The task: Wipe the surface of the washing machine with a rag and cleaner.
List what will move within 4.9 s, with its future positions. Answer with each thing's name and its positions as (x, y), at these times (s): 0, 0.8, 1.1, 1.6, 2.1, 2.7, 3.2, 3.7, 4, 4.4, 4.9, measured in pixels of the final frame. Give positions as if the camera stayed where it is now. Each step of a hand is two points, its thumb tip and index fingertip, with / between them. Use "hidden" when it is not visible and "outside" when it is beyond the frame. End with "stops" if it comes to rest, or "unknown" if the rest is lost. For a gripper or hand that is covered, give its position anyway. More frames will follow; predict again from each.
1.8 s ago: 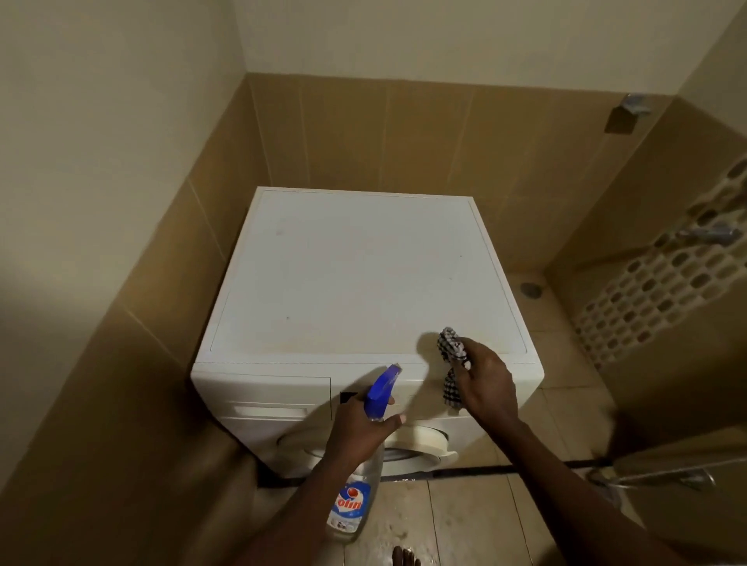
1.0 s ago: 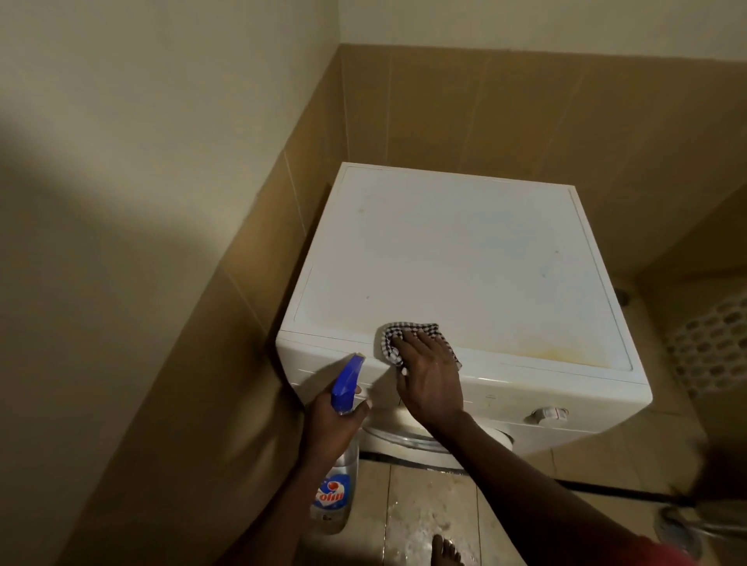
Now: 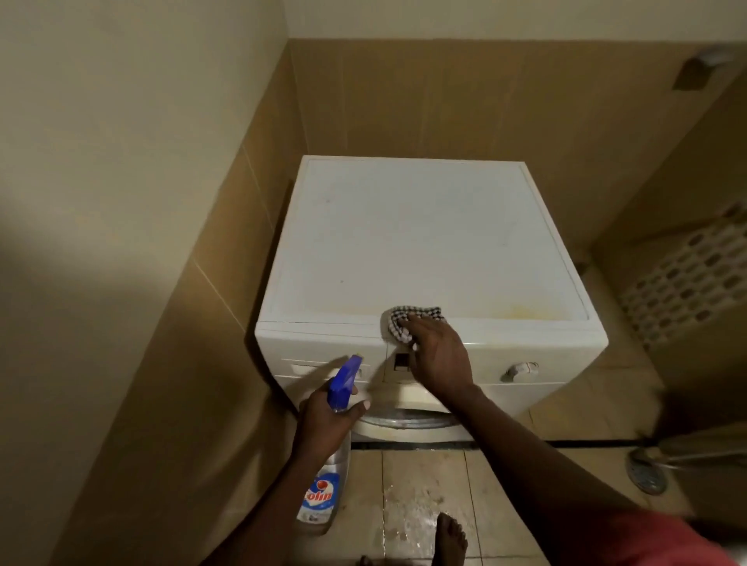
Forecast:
Colin spray bottle with blue nozzle: (329, 453) (486, 416) (522, 416) (497, 413) (426, 425) (361, 449) (309, 468) (293, 454) (331, 436) (332, 450) (281, 435)
black-and-white checkered rag: (416, 324) (642, 350) (661, 357) (597, 335) (533, 337) (460, 333) (406, 331) (419, 330) (416, 334) (414, 356) (332, 352)
left hand: (367, 406)/(353, 390) (536, 380)/(514, 363) (573, 384)/(549, 363) (537, 384)/(519, 351) (458, 389)/(450, 374) (394, 402)/(383, 391) (340, 415)/(323, 408) (315, 397)/(298, 395) (360, 392)/(344, 380) (354, 412)/(342, 408) (300, 393)/(281, 379)
right hand: (416, 346)/(402, 326) (654, 327)/(644, 322) (677, 343)/(670, 331) (601, 340)/(604, 320) (518, 360)/(518, 330) (438, 352)/(439, 322) (392, 353)/(385, 324) (404, 339)/(402, 320) (407, 337)/(402, 316) (403, 364)/(399, 339) (316, 368)/(300, 343)

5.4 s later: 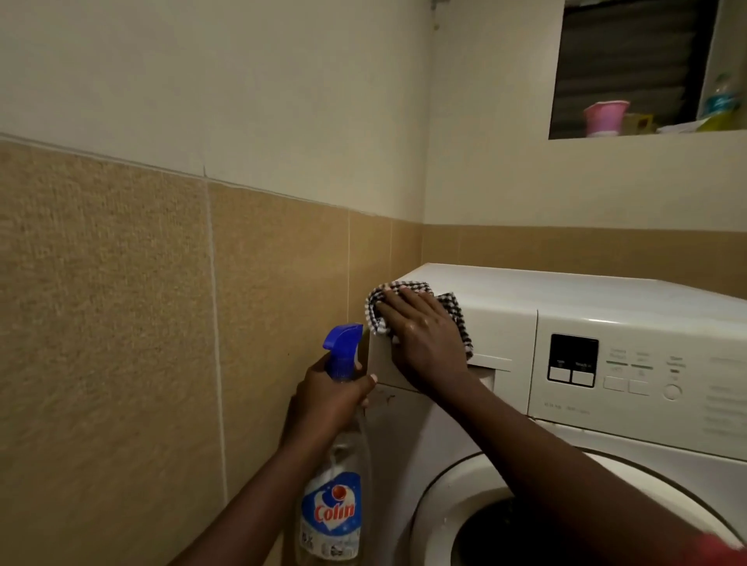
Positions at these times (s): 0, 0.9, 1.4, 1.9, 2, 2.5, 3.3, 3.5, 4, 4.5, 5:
Colin spray bottle with blue nozzle: (336, 457) (347, 474) (363, 483) (377, 483) (378, 482) (364, 477) (391, 467) (455, 473) (524, 487) (497, 536) (476, 513)
black-and-white checkered rag: (417, 316) (432, 403) (506, 401) (520, 329) (520, 325) (468, 329) (520, 392) (644, 366) outside (651, 364) (581, 342)
left hand: (376, 376)/(363, 367) (385, 407)/(381, 394) (397, 414)/(396, 404) (413, 415)/(411, 401) (413, 414)/(409, 402) (397, 402)/(387, 395) (430, 395)/(425, 380) (498, 399)/(488, 380) (580, 407)/(559, 396) (551, 473)/(532, 451) (516, 440)/(489, 412)
right hand: (398, 339)/(384, 302) (417, 438)/(394, 394) (507, 433)/(475, 392) (519, 358)/(494, 312) (517, 350)/(496, 301) (454, 348)/(440, 307) (521, 423)/(498, 367) (661, 410)/(646, 332) outside (624, 396)/(626, 332) (572, 364)/(549, 313)

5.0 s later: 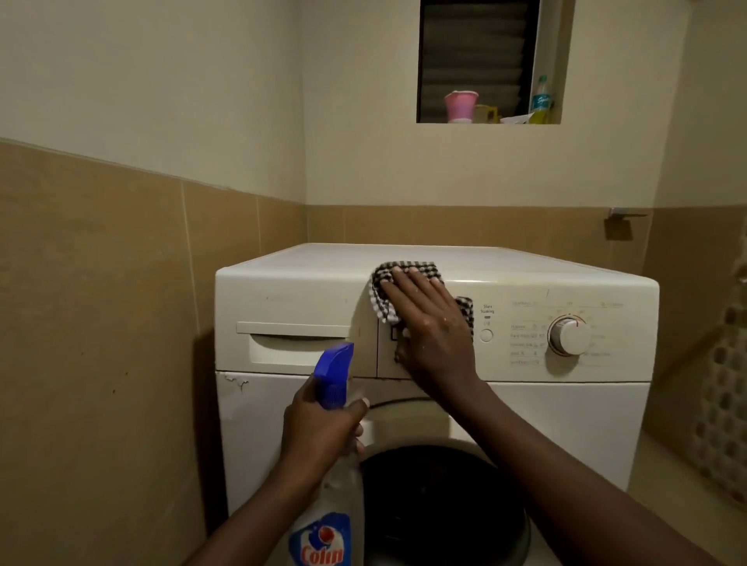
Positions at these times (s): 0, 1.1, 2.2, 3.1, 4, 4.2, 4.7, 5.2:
Colin spray bottle with blue nozzle: (328, 481) (353, 471) (410, 489) (371, 474) (406, 468) (441, 444) (494, 440) (454, 481)
black-and-white checkered rag: (417, 300) (432, 382) (531, 312) (471, 337) (509, 318) (604, 282) (651, 294) (539, 302)
left hand: (365, 402)/(343, 380) (394, 391)/(375, 365) (456, 418)/(426, 388) (406, 399)/(382, 372) (443, 391)/(428, 368) (480, 373)/(454, 342) (538, 366)/(520, 346) (496, 409)/(470, 382)
right hand: (410, 322)/(390, 277) (415, 409)/(399, 373) (536, 325)/(533, 272) (456, 365)/(455, 302) (516, 332)/(513, 273) (619, 300)/(629, 240) (678, 301)/(686, 240) (521, 315)/(524, 260)

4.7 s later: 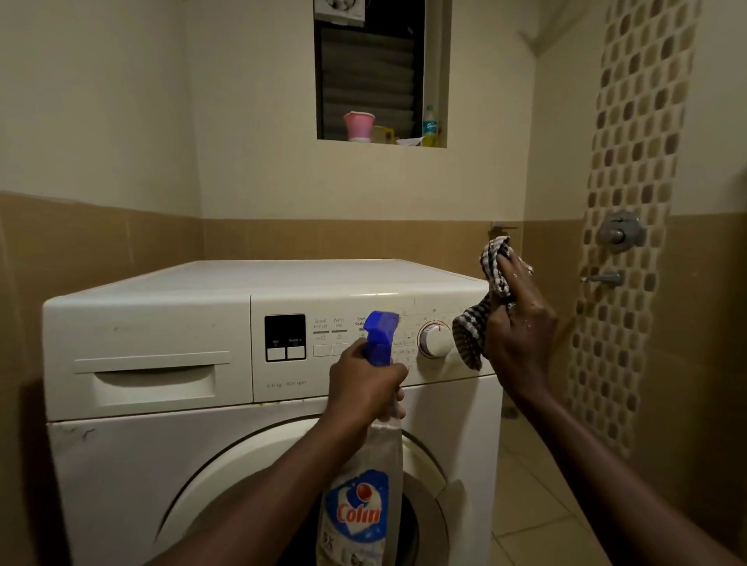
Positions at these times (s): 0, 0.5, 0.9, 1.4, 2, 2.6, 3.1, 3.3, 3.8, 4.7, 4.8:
Colin spray bottle with blue nozzle: (365, 448) (330, 496) (312, 503) (266, 506) (263, 490) (403, 436) (434, 470) (408, 482) (350, 485) (369, 479) (383, 473)
black-and-white checkered rag: (486, 299) (406, 311) (399, 335) (381, 310) (361, 363) (524, 343) (557, 336) (529, 328) (475, 372) (475, 310) (480, 310)
left hand: (403, 370)/(389, 354) (369, 416)/(348, 393) (349, 420)/(325, 390) (309, 419)/(291, 392) (304, 405)/(289, 378) (449, 358)/(433, 342) (481, 395)/(462, 384) (450, 408)/(436, 395) (393, 410)/(375, 394) (410, 406)/(395, 390) (424, 401)/(410, 391)
right hand: (504, 303)/(505, 252) (392, 324)/(390, 272) (391, 358)/(394, 299) (369, 324)/(380, 277) (347, 391)/(333, 332) (545, 351)/(536, 299) (580, 335)/(575, 288) (547, 326)/(542, 281) (466, 387)/(484, 345) (474, 314)/(466, 275) (482, 318)/(478, 277)

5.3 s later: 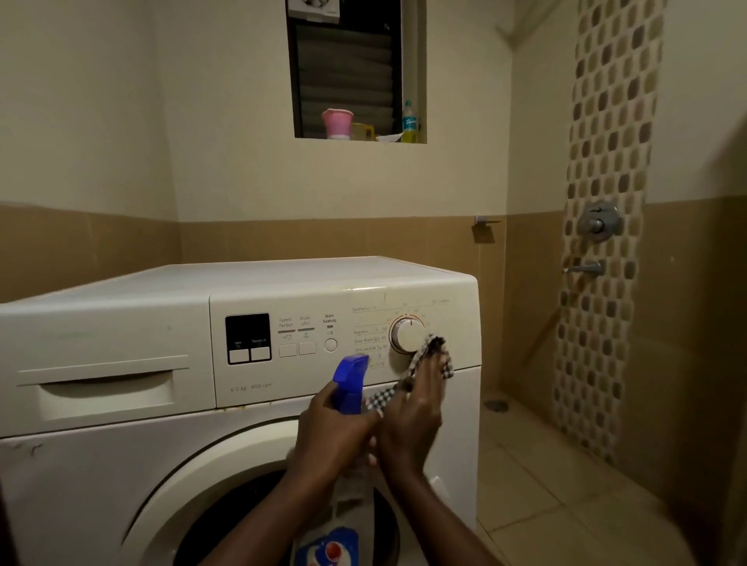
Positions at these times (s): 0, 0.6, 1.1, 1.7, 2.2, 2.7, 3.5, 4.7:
Colin spray bottle with blue nozzle: (336, 494) (316, 493) (362, 468) (288, 497) (265, 494) (276, 492) (210, 484) (243, 515)
black-and-white checkered rag: (418, 373) (431, 310) (435, 347) (392, 337) (418, 399) (396, 327) (289, 328) (331, 387)
left hand: (381, 417)/(362, 396) (358, 412)/(342, 391) (411, 381)/(383, 360) (333, 406)/(316, 389) (310, 392)/(296, 375) (318, 403)/(304, 383) (257, 383)/(236, 359) (289, 422)/(282, 394)
right hand: (404, 390)/(429, 354) (425, 322)/(412, 279) (442, 342)/(444, 301) (379, 343)/(389, 301) (401, 424)/(407, 362) (403, 324)/(378, 277) (265, 343)/(260, 293) (360, 362)/(341, 332)

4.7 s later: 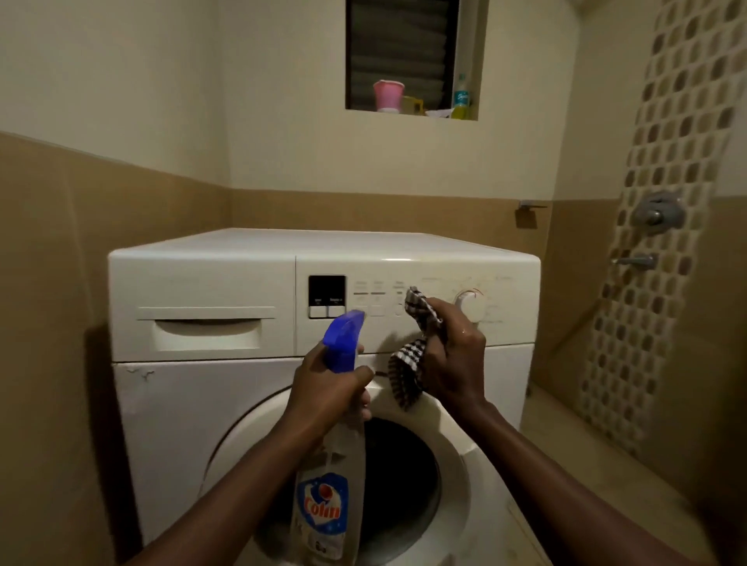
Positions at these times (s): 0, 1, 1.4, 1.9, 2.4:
Colin spray bottle with blue nozzle: (331, 446) outside outside outside outside
black-and-white checkered rag: (414, 345) outside outside outside outside
left hand: (370, 374)/(362, 349) outside outside outside outside
right hand: (433, 328)/(417, 299) outside outside outside outside

